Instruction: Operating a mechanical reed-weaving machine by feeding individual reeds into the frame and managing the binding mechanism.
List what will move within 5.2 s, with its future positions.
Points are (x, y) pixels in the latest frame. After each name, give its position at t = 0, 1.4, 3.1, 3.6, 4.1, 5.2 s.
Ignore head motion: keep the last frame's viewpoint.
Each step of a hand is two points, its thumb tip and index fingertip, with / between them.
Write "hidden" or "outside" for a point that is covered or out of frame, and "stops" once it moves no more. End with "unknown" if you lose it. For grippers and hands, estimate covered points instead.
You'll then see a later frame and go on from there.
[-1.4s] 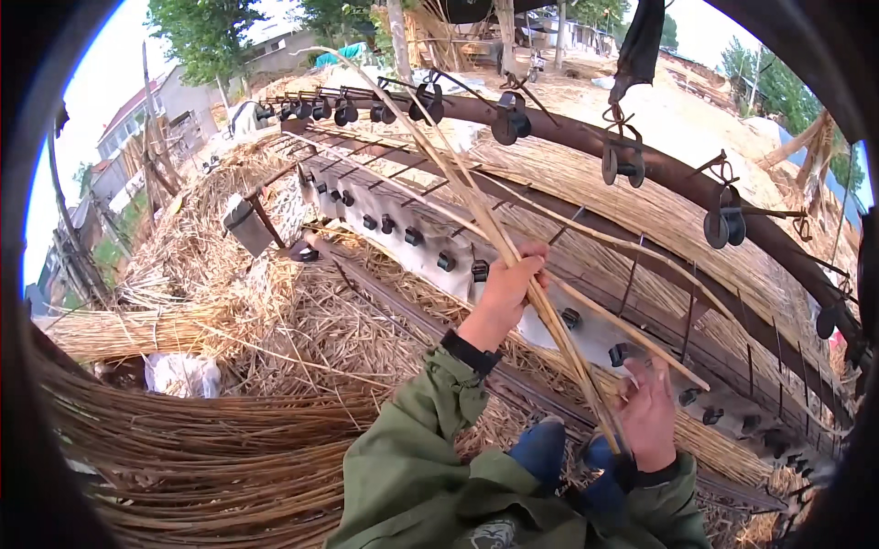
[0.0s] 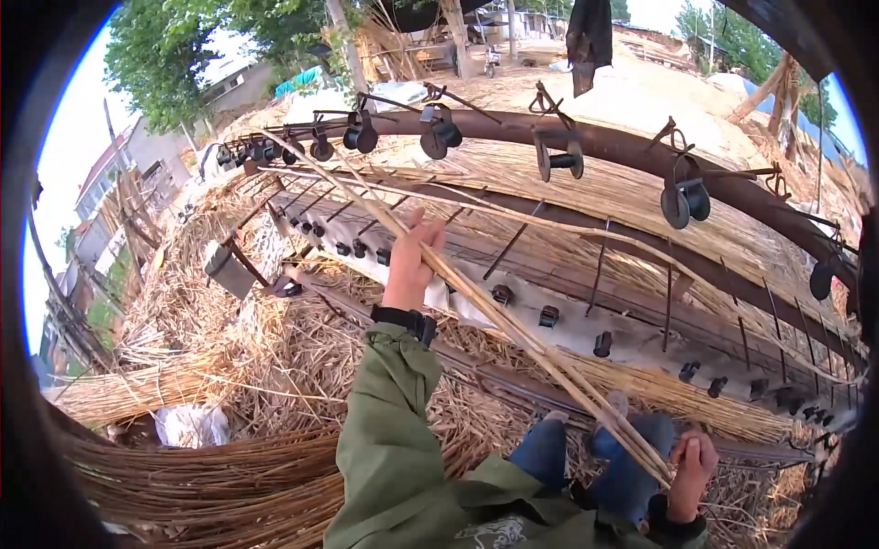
small bunch of reeds: (474, 295) (451, 424) (593, 499) (578, 490) (552, 476) (676, 451)
single pale reed: hidden (663, 364) (788, 311) (786, 300) hidden hidden
left hand: (425, 224)/(425, 214) (397, 373)/(411, 384) (397, 404)/(412, 431) (382, 397)/(403, 432) (413, 403)/(428, 428) (436, 386)/(411, 357)
right hand: (693, 437)/(683, 441) (710, 401)/(705, 376) (758, 291)/(759, 298) (764, 304)/(762, 297) (644, 407)/(641, 404) (678, 474)/(689, 454)

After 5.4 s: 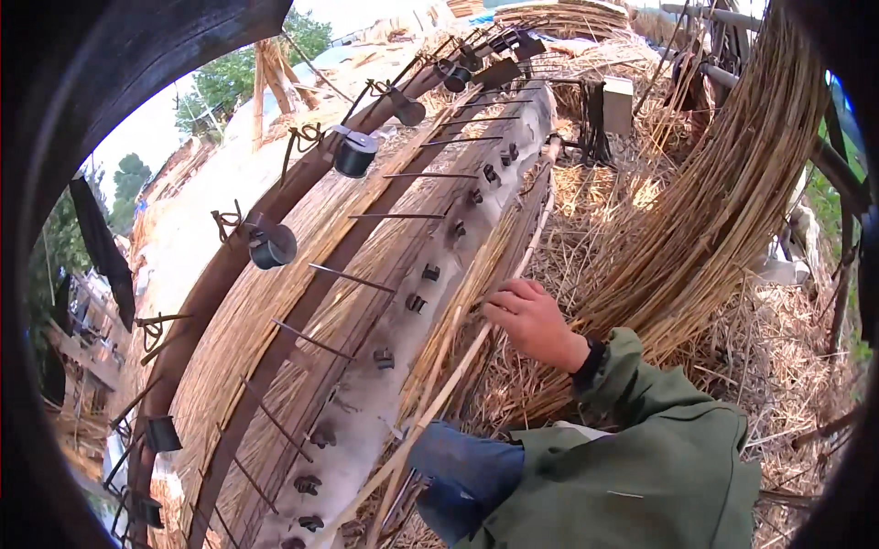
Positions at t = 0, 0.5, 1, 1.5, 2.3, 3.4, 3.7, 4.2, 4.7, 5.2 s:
small bunch of reeds: (401, 460) (466, 452) (468, 461) (448, 451) (208, 319) outside outside outside outside outside
single long reed: (467, 360) (400, 246) (394, 213) (366, 214) hidden hidden hidden hidden hidden hidden
right hand: (503, 328)/(488, 313) (453, 195)/(443, 187) (423, 197)/(414, 189) (385, 206)/(379, 201) (327, 439)/(323, 422) (446, 323)/(434, 329) (420, 371)/(410, 378) (407, 380)/(388, 345) (427, 502)/(418, 501) (377, 518)/(363, 517)

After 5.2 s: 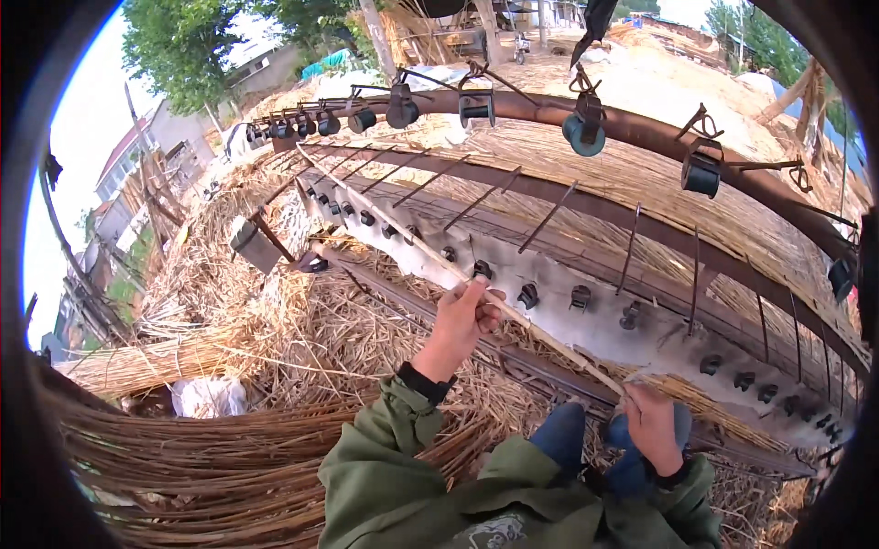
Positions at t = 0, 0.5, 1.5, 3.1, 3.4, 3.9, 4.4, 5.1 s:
small bunch of reeds: (460, 274) (506, 314) (601, 225) hidden hidden hidden hidden hidden
handful of long reeds: hidden hidden hidden hidden hidden hidden (274, 499) (254, 477)
left hand: (473, 274)/(485, 285) (526, 308)/(538, 321) (558, 223)/(555, 217) (579, 424)/(590, 415) (599, 400)/(606, 382) (515, 401)/(519, 390) (285, 480)/(281, 485) (246, 468)/(253, 468)
right hand: (628, 402)/(628, 388) (667, 406)/(667, 388) (686, 479)/(694, 468) (680, 466)/(683, 453) (679, 469)/(680, 456) (679, 420)/(676, 410) (671, 396)/(669, 392) (685, 391)/(684, 387)

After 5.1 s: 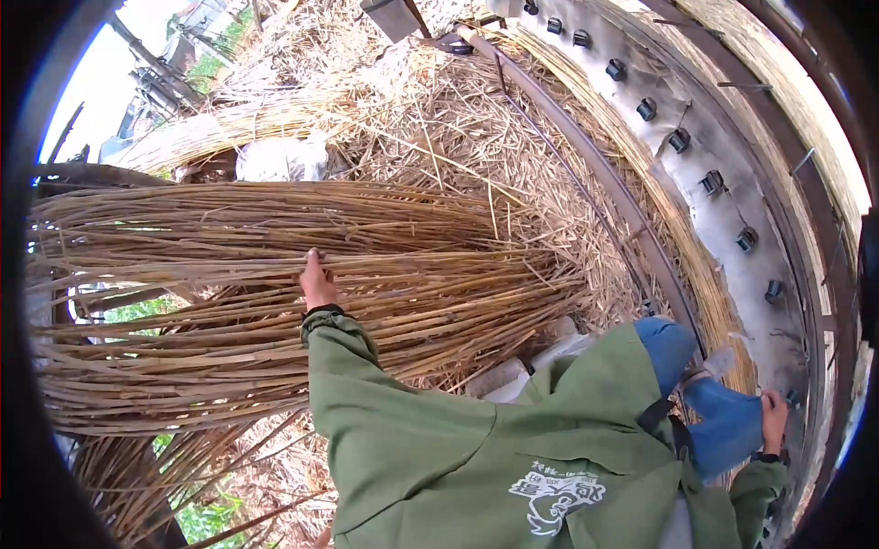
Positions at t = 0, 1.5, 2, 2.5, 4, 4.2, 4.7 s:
handful of long reeds: (316, 266) (765, 301) (853, 182) (718, 231) (624, 297) (641, 321) (664, 346)
single thin reed: hidden hidden hidden hidden outside outside (666, 48)
right hand: (766, 398)/(767, 394) (690, 357)/(697, 333) (777, 344)/(787, 337) (747, 435)/(761, 430) (729, 483)/(732, 483) (729, 481)/(732, 480) (713, 448)/(727, 448)

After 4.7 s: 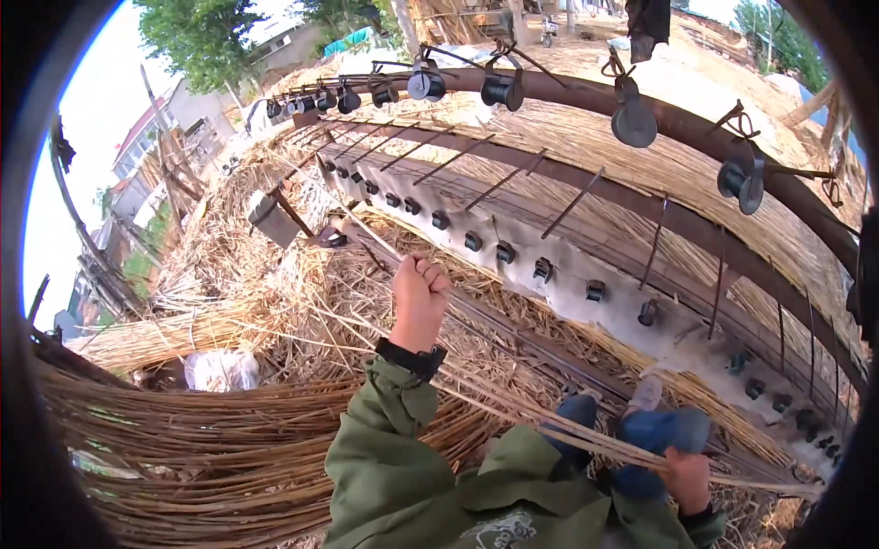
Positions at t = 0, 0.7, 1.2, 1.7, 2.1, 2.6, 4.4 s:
handful of long reeds: (549, 425) (565, 436) (572, 434) (528, 358) (583, 402) (621, 457) (520, 410)
single thin reed: (378, 240) (407, 153) (433, 129) hidden hidden hidden hidden
single pale reed: hidden hidden hidden hidden hidden (715, 465) (718, 280)
left hand: (413, 253)/(419, 255) (431, 165)/(438, 170) (458, 155)/(452, 154) (568, 410)/(579, 393) (547, 377)/(554, 372) (578, 418)/(585, 401) (489, 359)/(491, 345)
right hand: (656, 471)/(671, 462) (656, 463)/(668, 452) (654, 457)/(665, 444) (620, 444)/(626, 434) (638, 454)/(643, 441) (678, 461)/(684, 443) (802, 347)/(803, 335)

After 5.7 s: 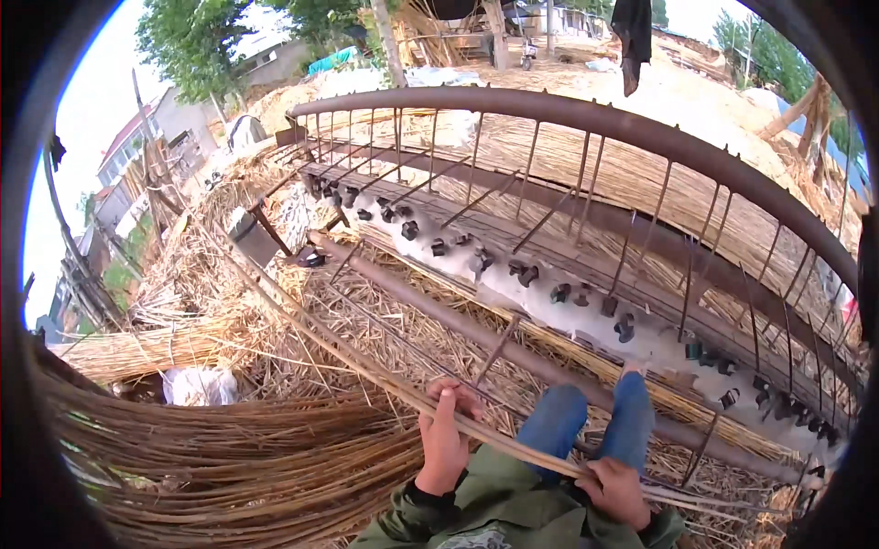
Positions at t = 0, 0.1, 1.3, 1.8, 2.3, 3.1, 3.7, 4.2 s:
handful of long reeds: (426, 406) (441, 403) (633, 471) (705, 428) (597, 440) (583, 169) hidden hidden
single pinkish reed: hidden hidden (726, 474) (792, 404) (751, 341) hidden hidden hidden
left hand: (450, 390)/(457, 386) (453, 388)/(464, 384) (427, 342)/(417, 319) (586, 379)/(598, 351) (499, 368)/(505, 360) (571, 424)/(584, 402) (555, 409)/(564, 401) (570, 412)/(579, 409)
right hand: (576, 486)/(587, 469) (574, 486)/(584, 472) (724, 486)/(733, 474) (754, 411)/(763, 401) (787, 364)/(790, 357) (733, 389)/(735, 385) unknown

